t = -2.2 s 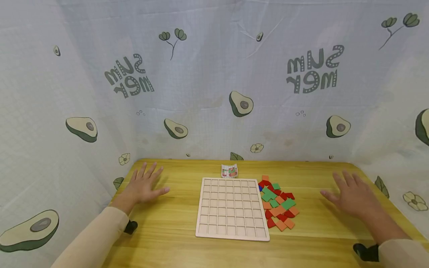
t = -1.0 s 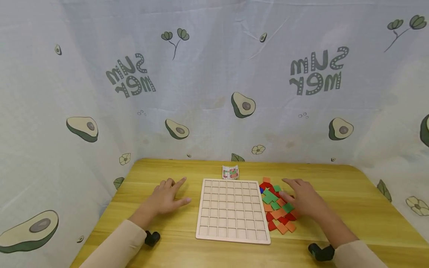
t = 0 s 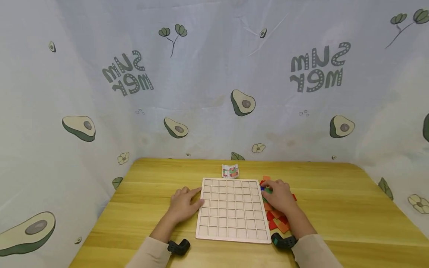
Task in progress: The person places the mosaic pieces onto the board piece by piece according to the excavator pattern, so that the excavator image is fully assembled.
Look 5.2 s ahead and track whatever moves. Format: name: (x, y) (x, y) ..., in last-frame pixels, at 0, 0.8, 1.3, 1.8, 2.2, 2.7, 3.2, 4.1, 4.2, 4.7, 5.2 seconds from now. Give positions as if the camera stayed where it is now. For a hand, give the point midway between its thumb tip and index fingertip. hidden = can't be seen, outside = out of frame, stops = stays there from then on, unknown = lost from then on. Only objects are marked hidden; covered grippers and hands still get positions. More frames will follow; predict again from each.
small blue mosaic piece: (263, 189) (261, 192) (256, 197) stops
orange square tile: (267, 207) (267, 207) (267, 207) (267, 207) (267, 207) (267, 207) (268, 205) (258, 205) stops
right hand: (271, 191) (268, 196) (262, 199) (264, 200) (264, 201) (272, 199) (277, 209) (266, 210) (266, 210) (267, 210) (281, 201)

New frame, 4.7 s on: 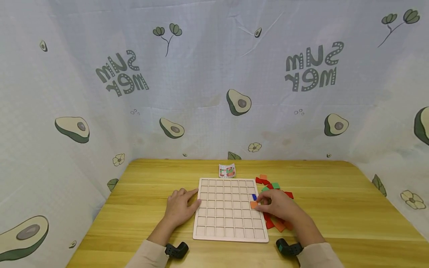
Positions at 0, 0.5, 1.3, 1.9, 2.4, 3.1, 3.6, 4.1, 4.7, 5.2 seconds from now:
red quarter-circle tile: hidden hidden (277, 191) (278, 192) (277, 192) (258, 204) (255, 211) stops
right hand: (264, 209) (278, 200) (287, 196) (287, 197) (284, 197) (266, 209) (264, 217) (266, 214) (295, 195) (295, 198)

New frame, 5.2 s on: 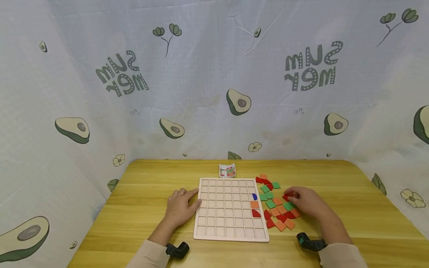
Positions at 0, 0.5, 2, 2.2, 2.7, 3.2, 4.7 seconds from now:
red quarter-circle tile: (286, 197) (286, 197) (268, 201) (259, 215) (257, 220) stops
right hand: (296, 198) (292, 201) (274, 208) (266, 220) (263, 226) (270, 210) (287, 207)

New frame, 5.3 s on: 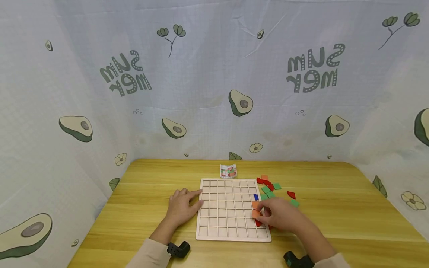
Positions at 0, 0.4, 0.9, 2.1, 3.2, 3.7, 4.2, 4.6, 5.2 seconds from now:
orange square tile: (256, 214) (250, 223) stops
orange square tile: hidden hidden hidden hidden (275, 212) (275, 211) (259, 212) (249, 213) (248, 213)
right hand: (265, 220) (259, 228) (258, 228) (258, 227) (283, 216) (285, 215) (268, 218) (259, 217) (261, 215)

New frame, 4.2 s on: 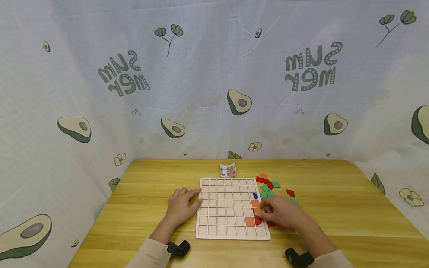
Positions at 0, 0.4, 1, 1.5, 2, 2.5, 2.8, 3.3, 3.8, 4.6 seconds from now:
orange square tile: (258, 211) (249, 211) stops
green square tile: (293, 201) (293, 201) (293, 201) (293, 201) (293, 201) (290, 200) (280, 199) (261, 203) (247, 203) (247, 203)
right hand: (268, 217) (259, 216) (260, 213) (296, 202) (303, 204) (299, 203) (290, 203) (268, 208) (255, 207) (253, 206)

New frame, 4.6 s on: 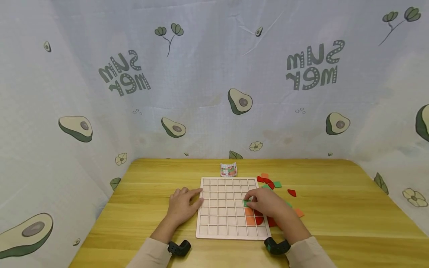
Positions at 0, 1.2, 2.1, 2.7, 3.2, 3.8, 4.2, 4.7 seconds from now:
green square tile: hidden (267, 201) (263, 197) (247, 199) (246, 195) stops
right hand: (254, 206) (279, 205) (274, 203) (258, 204) (256, 199) (263, 194) (265, 196) (263, 198)

